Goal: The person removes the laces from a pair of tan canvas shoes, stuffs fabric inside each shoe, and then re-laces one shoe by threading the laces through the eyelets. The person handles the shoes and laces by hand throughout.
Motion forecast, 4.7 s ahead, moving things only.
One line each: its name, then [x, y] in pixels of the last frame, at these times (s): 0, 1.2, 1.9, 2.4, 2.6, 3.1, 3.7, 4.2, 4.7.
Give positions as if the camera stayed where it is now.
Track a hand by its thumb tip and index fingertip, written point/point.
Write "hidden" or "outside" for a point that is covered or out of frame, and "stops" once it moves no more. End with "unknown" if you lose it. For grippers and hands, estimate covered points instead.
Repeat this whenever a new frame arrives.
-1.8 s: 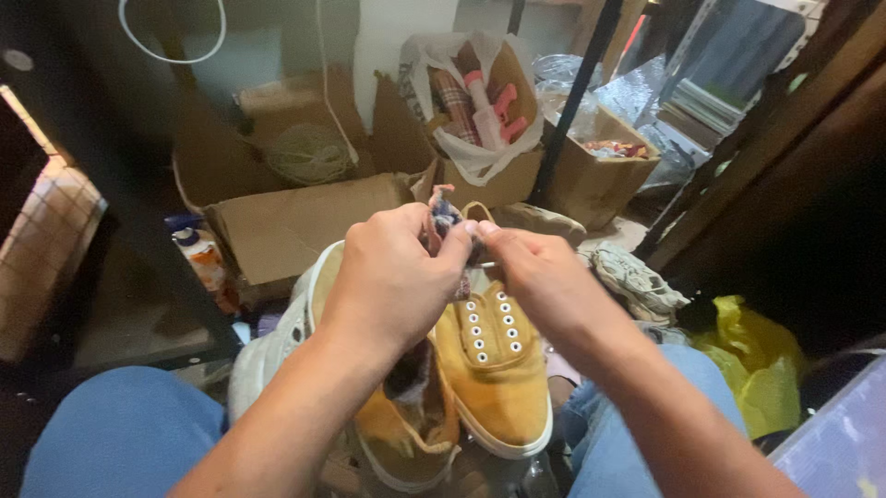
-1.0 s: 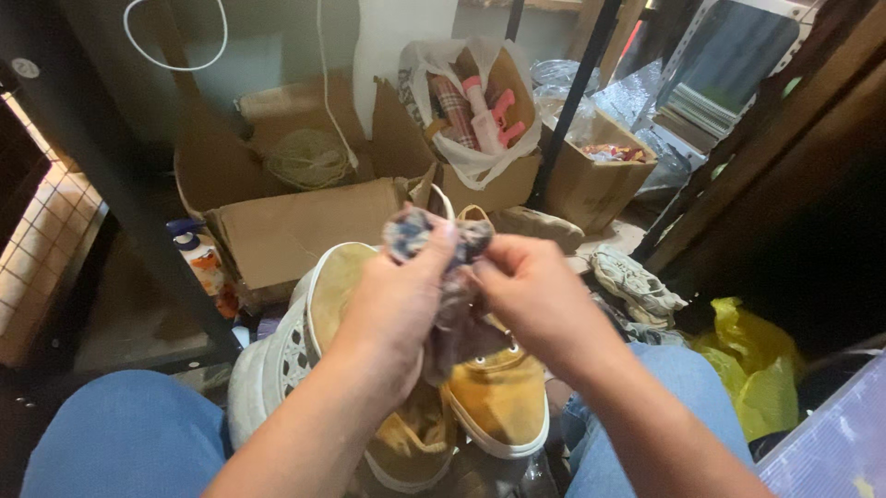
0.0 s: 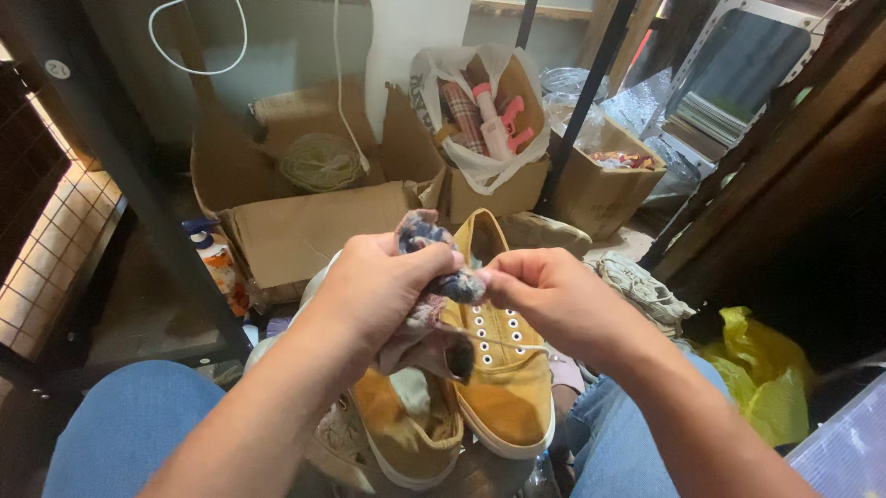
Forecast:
patterned cloth rag: [438, 293] [431, 297] [428, 255] [437, 274] [414, 290] [417, 269] [376, 259] [313, 249] [441, 266]
white shoelace: [505, 343] [496, 371] [479, 395] [497, 295] [521, 297] [481, 383] [461, 324] [433, 270] [487, 343]
left hand: [447, 262]/[449, 276] [472, 253]/[448, 286] [453, 263]/[427, 275] [479, 298]/[455, 307] [461, 321]/[425, 330] [453, 296]/[433, 318] [421, 288]/[405, 295] [361, 275]/[338, 291] [481, 290]/[460, 308]
right hand: [482, 278]/[476, 303] [510, 263]/[512, 291] [467, 255]/[451, 262] [521, 245]/[540, 287] [586, 250]/[601, 284] [446, 236]/[425, 286] [508, 253]/[514, 261] [520, 234]/[523, 269] [477, 238]/[477, 291]

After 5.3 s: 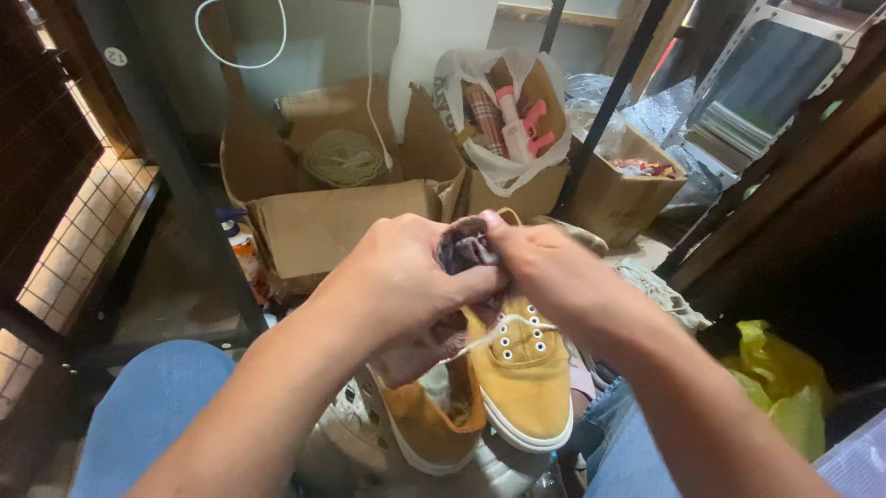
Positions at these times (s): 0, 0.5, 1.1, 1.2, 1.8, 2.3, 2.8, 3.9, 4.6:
patterned cloth rag: [465, 255] [404, 226] [342, 204] [394, 206] [455, 296] [478, 325] [390, 281] [361, 312] [434, 399]
white shoelace: [501, 328] [528, 267] [610, 321] [521, 273] [503, 268] [483, 264] [507, 254] [468, 299] [548, 345]
tan canvas shoe: [426, 401] [426, 401] [426, 401] [426, 401] [426, 401] [426, 401] [426, 401] [426, 401] [402, 338]
left hand: [491, 275]/[474, 278] [451, 256]/[432, 249] [407, 225]/[382, 251] [432, 217]/[428, 236] [448, 236]/[445, 249] [474, 226]/[466, 250] [397, 183]/[407, 221] [334, 237]/[361, 241] [422, 400]/[422, 395]
right hand: [493, 224]/[479, 281] [590, 224]/[589, 244] [581, 220]/[592, 261] [536, 231]/[538, 277] [476, 250]/[468, 285] [481, 238]/[470, 273] [509, 230]/[495, 254] [468, 285]/[478, 251] [444, 366]/[431, 346]

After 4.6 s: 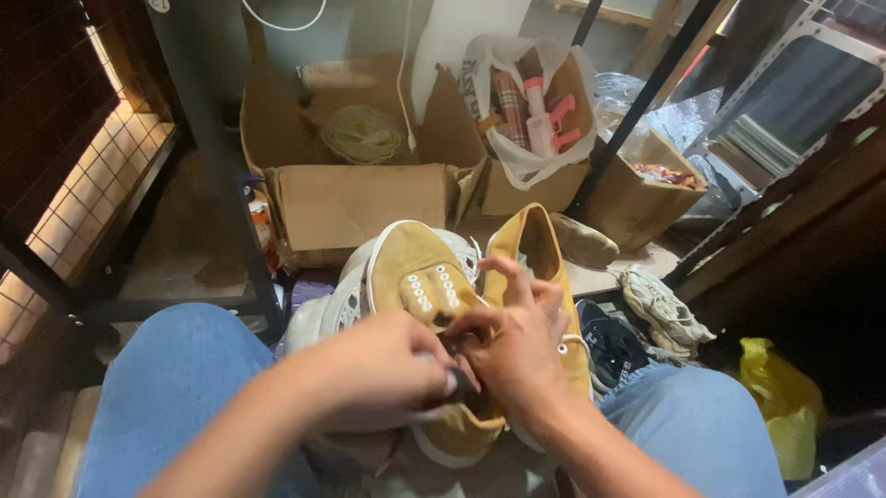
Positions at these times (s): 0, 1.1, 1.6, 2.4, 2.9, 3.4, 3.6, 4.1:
patterned cloth rag: [451, 382] [379, 398] [322, 347] hidden hidden hidden hidden [381, 334]
tan canvas shoe: [432, 318] [453, 372] [436, 362] [429, 308] [440, 312] [447, 304] [446, 303] [441, 356]
cream insole: [461, 362] [461, 362] [461, 362] hidden hidden hidden hidden [408, 291]
left hand: [440, 382]/[439, 377] [424, 308]/[403, 299] [383, 282]/[375, 281] [431, 367]/[422, 351] [467, 383]/[437, 354] [464, 347]/[414, 336] [466, 359]/[450, 343] [408, 248]/[426, 262]
right hand: [460, 350]/[449, 329] [429, 276]/[430, 261] [451, 346]/[448, 265] [461, 297]/[463, 278] [462, 305]/[465, 279] [476, 310]/[473, 284] [473, 312]/[469, 283] [478, 329]/[471, 277]

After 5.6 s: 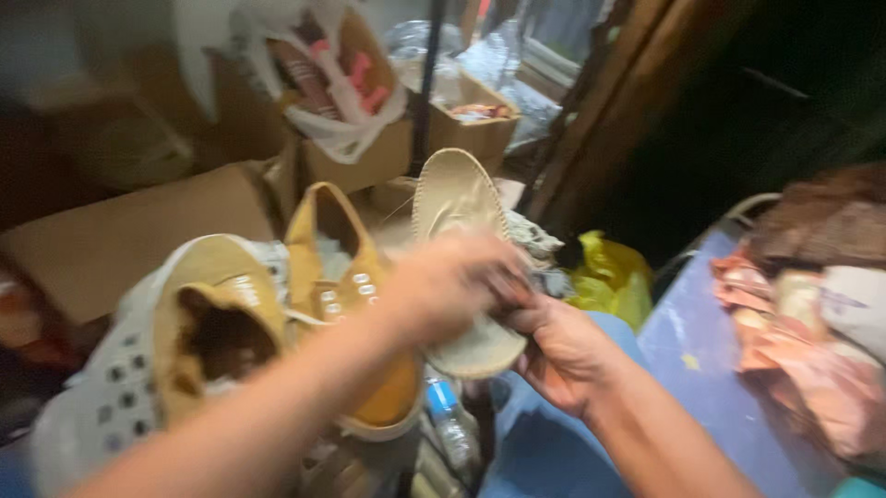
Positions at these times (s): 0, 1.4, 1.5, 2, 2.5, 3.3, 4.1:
patterned cloth rag: [501, 286] [494, 186] [570, 308] [542, 239] [499, 232] [114, 281] outside
tan canvas shoe: [219, 332] [219, 332] [219, 332] [219, 332] [219, 332] [219, 332] [97, 211]
cream insole: [464, 256] [509, 308] [454, 260] [457, 268] [403, 264] [322, 299] [332, 247]
left hand: [487, 285]/[504, 270] [497, 245]/[499, 215] [527, 297]/[551, 265] [516, 263]/[531, 233] [462, 224]/[479, 188] [168, 291]/[137, 281] [65, 257]/[16, 240]
right hand: [503, 314]/[487, 287] [518, 266]/[470, 263] [517, 259]/[474, 246] [482, 263]/[437, 259] [460, 253]/[405, 255] [300, 337]/[308, 291] [184, 242]/[157, 269]

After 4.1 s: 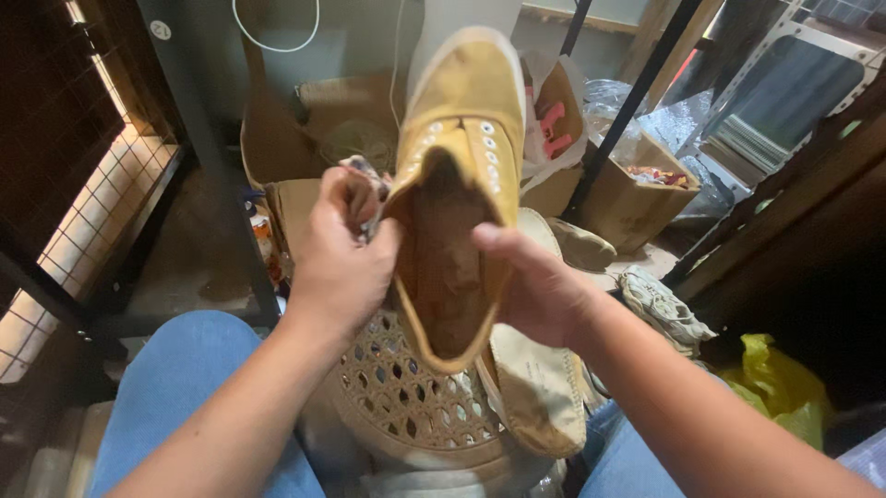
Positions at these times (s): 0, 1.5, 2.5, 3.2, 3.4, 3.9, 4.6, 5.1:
patterned cloth rag: [365, 187] hidden [593, 319] [602, 336] [605, 340] [612, 353] [666, 311] [597, 198]
tan canvas shoe: [454, 194] [725, 204] [712, 276] [699, 278] [724, 261] [718, 299] [723, 313] [735, 306]
left hand: [398, 217]/[377, 198] [689, 304]/[687, 297] [659, 319]/[675, 318] [677, 258]/[672, 259] [708, 321]/[711, 324] [669, 323]/[672, 324] [729, 273]/[678, 256] [706, 165]/[695, 176]
right hand: [487, 229]/[433, 242] [747, 244]/[735, 221] [747, 250]/[701, 268] [736, 255]/[683, 256] [762, 257]/[698, 261] [784, 258]/[689, 262] [753, 274]/[709, 255] [774, 294]/[731, 264]

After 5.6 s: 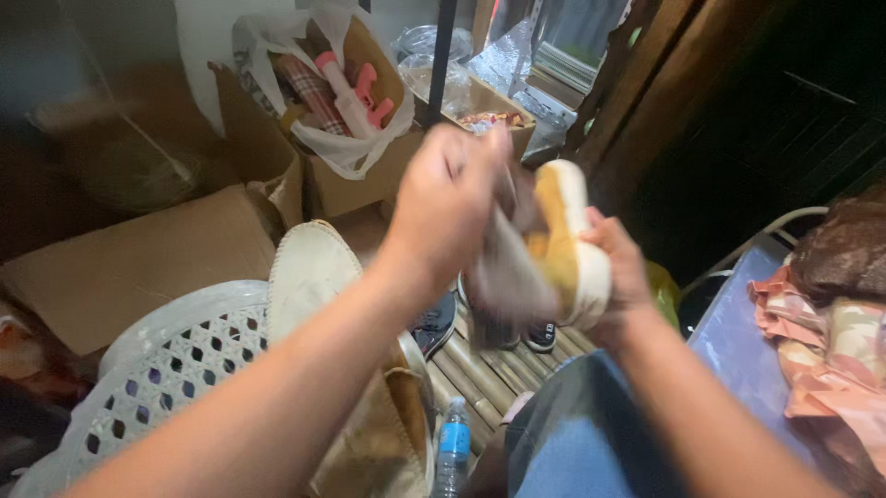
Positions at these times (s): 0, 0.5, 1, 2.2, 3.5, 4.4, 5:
patterned cloth rag: [505, 263] [583, 293] [621, 275] [550, 276] [454, 225] [405, 178] [448, 145]
tan canvas shoe: [568, 246] [545, 293] [577, 333] [527, 275] [511, 307] [433, 297] [567, 264]
left hand: [494, 125]/[491, 158] [563, 267]/[565, 239] [603, 302]/[617, 286] [557, 304]/[543, 266] [441, 216]/[448, 180] [460, 203]/[428, 167] [489, 131]/[486, 127]
right hand: [583, 230]/[557, 204] [575, 252]/[527, 245] [612, 286]/[575, 274] [562, 268]/[531, 271] [541, 274]/[501, 249] [454, 264]/[413, 220] [592, 250]/[546, 243]

